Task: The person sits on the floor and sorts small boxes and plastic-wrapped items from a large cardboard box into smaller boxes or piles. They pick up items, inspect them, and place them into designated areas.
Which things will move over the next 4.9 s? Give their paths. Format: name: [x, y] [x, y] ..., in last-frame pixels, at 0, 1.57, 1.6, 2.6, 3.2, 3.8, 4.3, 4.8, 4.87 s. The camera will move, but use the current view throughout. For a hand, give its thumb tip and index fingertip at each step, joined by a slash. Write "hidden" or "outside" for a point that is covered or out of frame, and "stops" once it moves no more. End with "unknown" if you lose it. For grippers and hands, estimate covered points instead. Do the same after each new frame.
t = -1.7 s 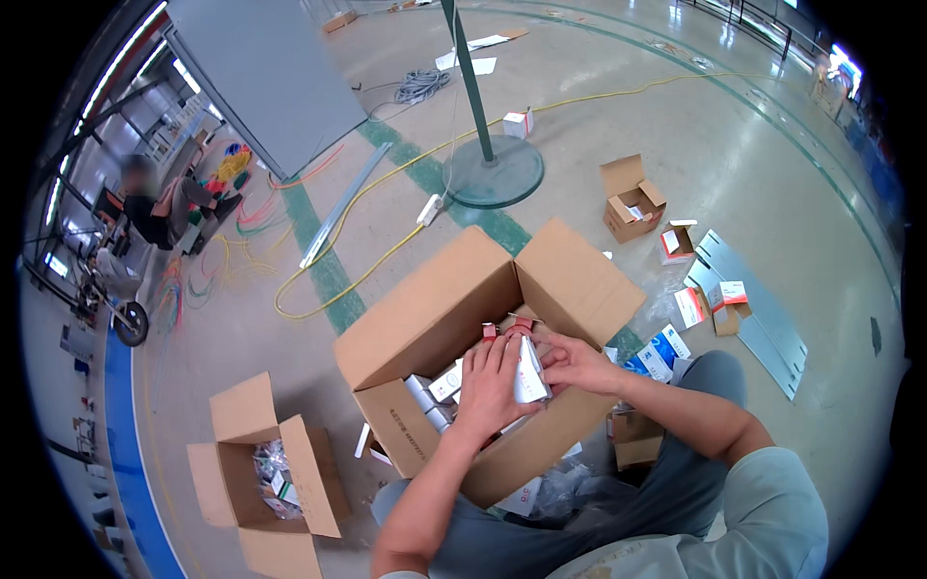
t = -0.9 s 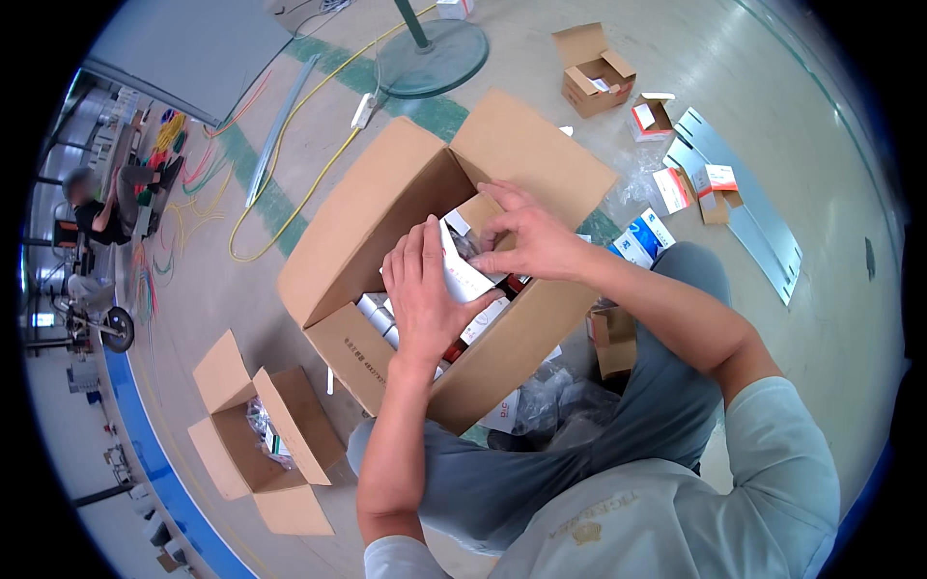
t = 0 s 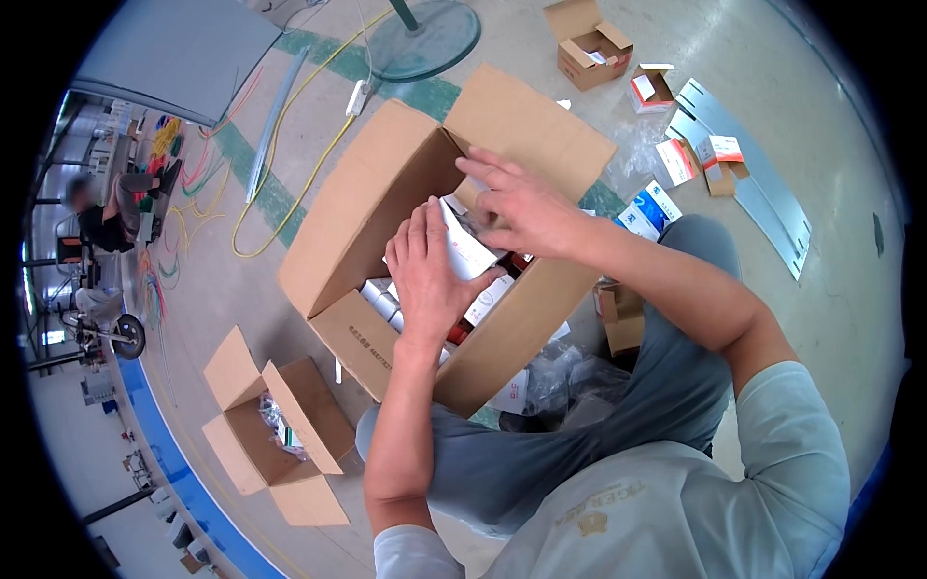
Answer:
white product box with red logo: [461, 243] [581, 371] stops
red ring-shaped component: hidden [489, 198] [487, 215] [465, 232] [460, 219] [444, 219] [451, 187] [455, 221] [455, 221]
clear plastic bag: hidden [471, 201] [467, 214] [432, 233] [423, 224] [407, 235] [361, 224] [402, 216] [401, 216]
white paper leaflet: hidden hidden hidden hidden hidden [393, 250] [350, 230] [395, 217] [393, 217]
left hand: [494, 273]/[435, 200] [442, 232]/[445, 208] [436, 231]/[447, 212] [400, 228]/[409, 228] [389, 231]/[403, 227] [360, 239]/[377, 246] [308, 251]/[320, 234] [351, 235]/[359, 220] [351, 235]/[359, 220]
right hand: [490, 233]/[492, 223] [498, 130]/[486, 144] [492, 138]/[479, 152] [461, 171]/[433, 217] [464, 162]/[431, 212] [451, 163]/[432, 202] [455, 173]/[455, 191] [448, 164]/[442, 165] [453, 164]/[448, 165]

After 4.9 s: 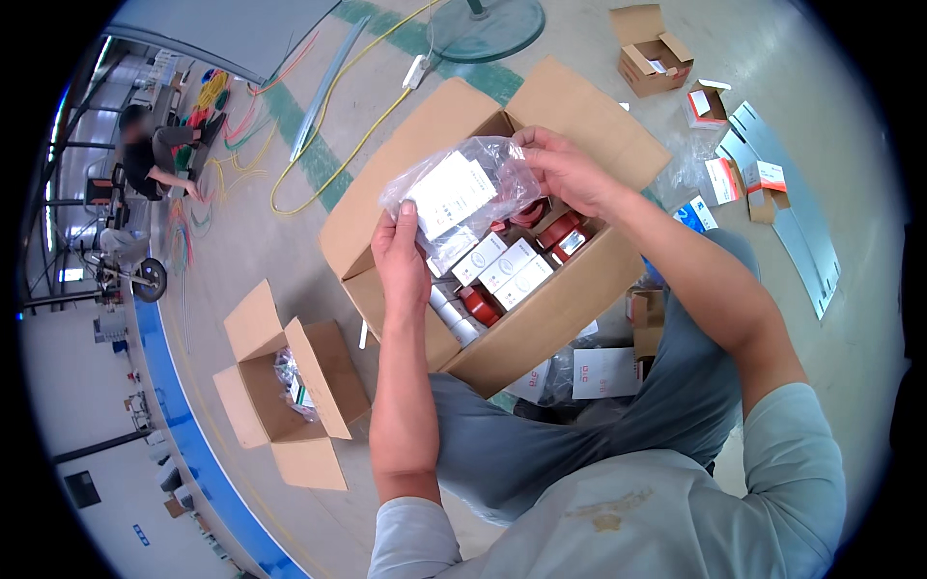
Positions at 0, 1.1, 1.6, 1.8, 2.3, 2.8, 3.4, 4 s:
large cardboard box: [485, 239] [485, 239] [485, 239] [485, 239] [485, 239] [485, 261] [466, 248] [460, 226]
clear plastic bag: [458, 193] [472, 189] [467, 198] [476, 206] [327, 234] [346, 248] [320, 257] [321, 263]
white paper leaflet: [450, 193] [463, 194] [483, 196] [488, 202] [560, 158] [537, 173] [500, 145] hidden
left hand: [406, 203]/[415, 190] [441, 204]/[438, 186] [451, 214]/[451, 199] [455, 216]/[459, 202] [314, 239]/[304, 237] [341, 275]/[331, 267] [320, 278]/[314, 277] [323, 285]/[317, 284]
right hand: [516, 150]/[510, 149] [514, 162]/[501, 156] [487, 200]/[485, 199] [489, 204]/[483, 203] [566, 151]/[572, 133] [555, 167]/[556, 161] [508, 143]/[511, 134] [592, 319]/[592, 315]

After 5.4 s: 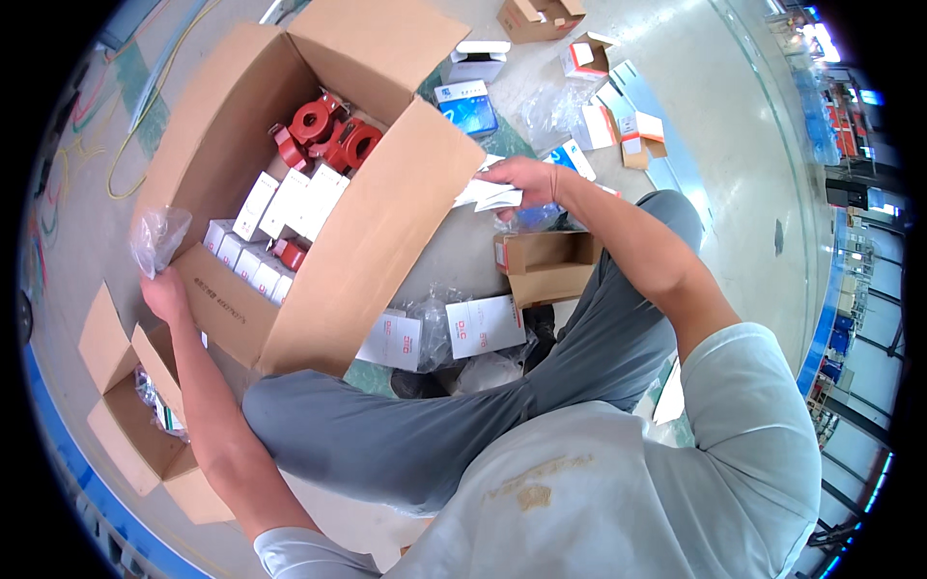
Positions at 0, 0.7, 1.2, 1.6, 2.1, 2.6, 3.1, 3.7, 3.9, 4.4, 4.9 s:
clear plastic bag: [159, 239] [314, 120] [342, 153] [337, 173] [334, 163] [335, 153] [328, 153] [330, 152] [328, 154] [327, 151] [336, 142]
white paper leaflet: [485, 188] [591, 74] [558, 33] outside [543, 4] [543, 4] [543, 4] [543, 4] [543, 4] hidden hidden
white paper card: [485, 165] [485, 165] [485, 165] [485, 165] [482, 165] [483, 158] [514, 93] [535, 67] [531, 64] [555, 11] [547, 11]
left hand: [161, 267]/[154, 267] [300, 154]/[295, 138] [345, 177]/[338, 171] [346, 182]/[339, 171] [347, 175]/[338, 164] [348, 166]/[338, 159] stops
right hand: [474, 179]/[471, 197] [555, 76]/[538, 60] [560, 44]/[552, 50] outside/[580, 0] [487, 157]/[491, 146] [483, 168]/[478, 164] [516, 105]/[508, 103] [549, 65]/[539, 61] [547, 66]/[537, 57] [556, 25]/[560, 11] [487, 127]/[482, 117]

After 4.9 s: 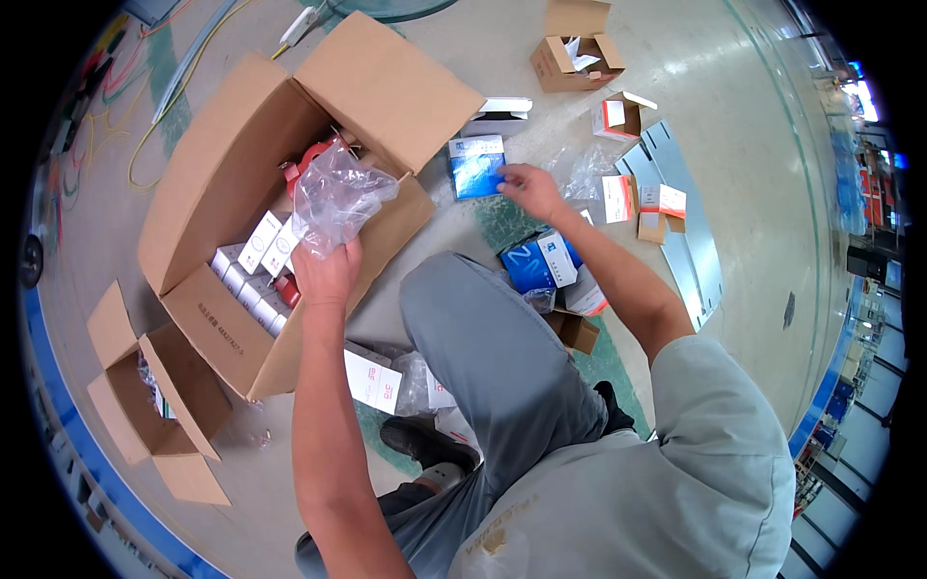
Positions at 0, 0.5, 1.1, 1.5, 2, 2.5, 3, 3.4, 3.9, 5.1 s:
large cardboard box: [290, 220] [302, 227] [304, 268] [301, 265] [326, 287] [329, 275] [333, 252] [338, 250] [356, 238] [289, 213]
white product box with red logo: [454, 381] [454, 381] [454, 381] [454, 381] [454, 381] [454, 381] [453, 374] [377, 409] [332, 406] [332, 406]
clear plastic bag: [340, 195] [300, 220] [379, 372] [405, 374] [397, 372] [339, 436] [325, 447] stops
white product box with red logo: [371, 379] [371, 379] [371, 379] [371, 379] [371, 379] [305, 401] [297, 405] stops
crumpled clear plastic bag: [414, 378] [414, 378] [414, 378] [414, 378] [405, 380] [356, 410] [350, 434] [350, 434] [350, 434] hidden
printed white paper slip: hidden hidden hidden hidden hidden hidden hidden [447, 379] [469, 366] [558, 111]
left hand: [347, 222]/[339, 216] [321, 248]/[315, 233] [406, 399]/[351, 369] [347, 407]/[322, 396] [432, 389]/[414, 374] [381, 416]/[360, 411] [466, 369]/[434, 373] [374, 408]/[375, 404] [493, 440]/[464, 438] [341, 301]/[309, 287]
right hand: [502, 185]/[499, 171] [476, 212]/[474, 176] [351, 287]/[322, 252] [349, 284]/[324, 246] [351, 292]/[332, 246] [343, 286]/[330, 243] [347, 284]/[332, 238] [338, 303]/[315, 261] [467, 360]/[441, 373] [565, 112]/[563, 107]

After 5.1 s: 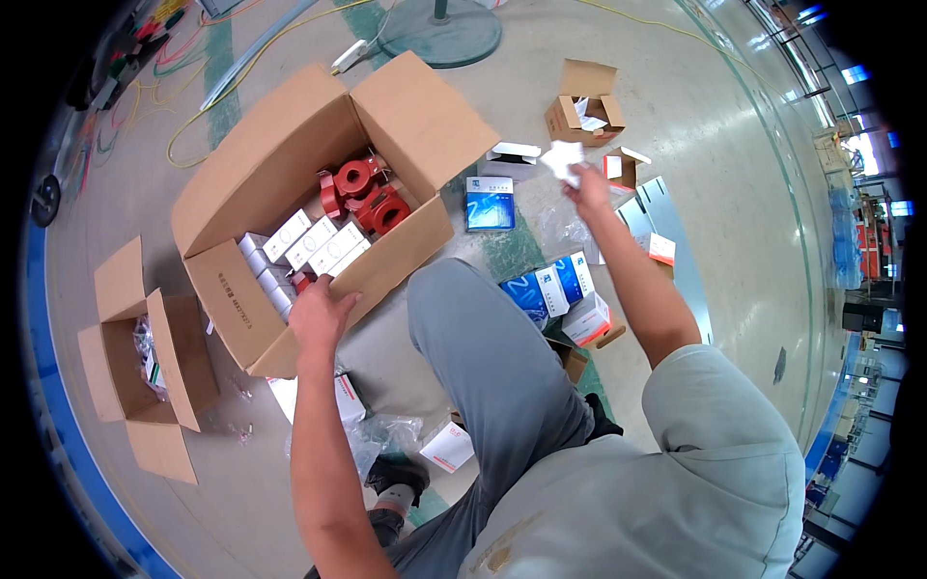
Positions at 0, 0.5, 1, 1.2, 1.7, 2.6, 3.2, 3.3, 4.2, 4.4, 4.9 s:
printed white paper slip: [562, 161] [607, 113] hidden hidden hidden hidden hidden hidden hidden hidden hidden
white product box with red logo: [287, 234] [287, 234] [287, 234] [287, 234] [287, 234] [288, 246] [285, 237] [275, 234] [216, 261] [206, 243] [209, 253]
left hand: [355, 297]/[329, 280] [359, 287]/[337, 288] [365, 286]/[354, 282] [368, 306]/[357, 298] [385, 314]/[373, 298] [371, 317]/[362, 306] [371, 321]/[360, 309] [376, 321]/[361, 303] [286, 294]/[195, 229] [253, 261]/[191, 238] [273, 270]/[195, 224]
right hand: [567, 161]/[567, 158] [559, 136]/[558, 142] [486, 123]/[487, 117] [528, 95]/[531, 83] [347, 253]/[348, 215] [307, 245]/[301, 210] [303, 241]/[305, 217] [300, 233]/[302, 209] [241, 270]/[250, 220] [247, 260]/[251, 204] [242, 240]/[238, 216]

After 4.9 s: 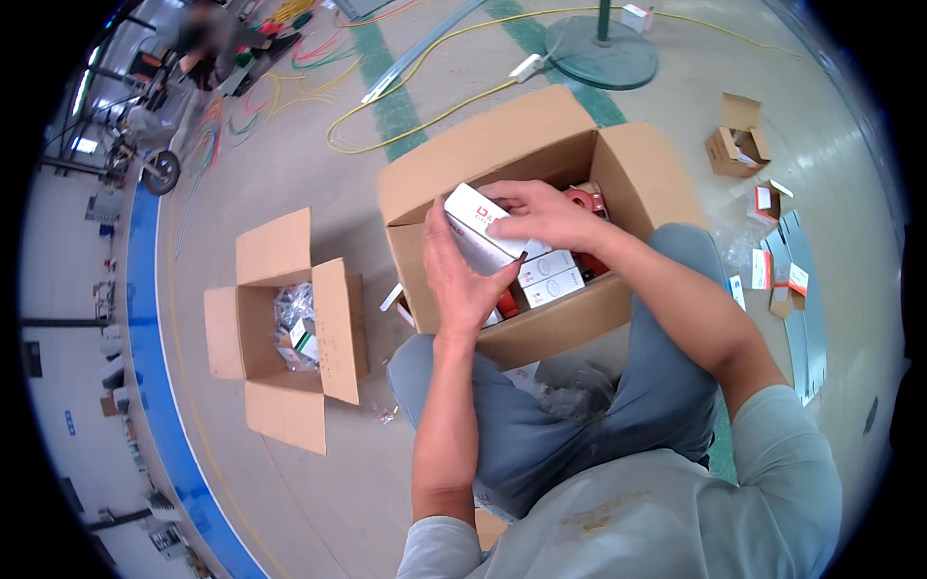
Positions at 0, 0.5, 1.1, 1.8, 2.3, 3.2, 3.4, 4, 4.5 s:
white product box with red logo: [484, 229] [505, 232] [478, 234] [458, 222] [443, 229] hidden hidden hidden hidden
red component in clear plastic bag: hidden hidden [476, 234] [488, 218] [498, 206] [489, 216] [485, 216] [487, 227] [478, 234]
left hand: [514, 259]/[437, 201] [525, 266]/[469, 194] [445, 235]/[419, 201] [413, 226]/[418, 211] [384, 229]/[413, 219] [440, 215]/[466, 205] [440, 217]/[451, 208] [446, 214]/[445, 219] [411, 215]/[424, 218]
right hand: [497, 225]/[478, 202] [513, 233]/[501, 185] [516, 204]/[493, 182] [509, 223]/[507, 204] [514, 195]/[510, 192] [518, 176]/[520, 179] [531, 149]/[527, 155] [506, 174]/[467, 213] [496, 189]/[455, 222]

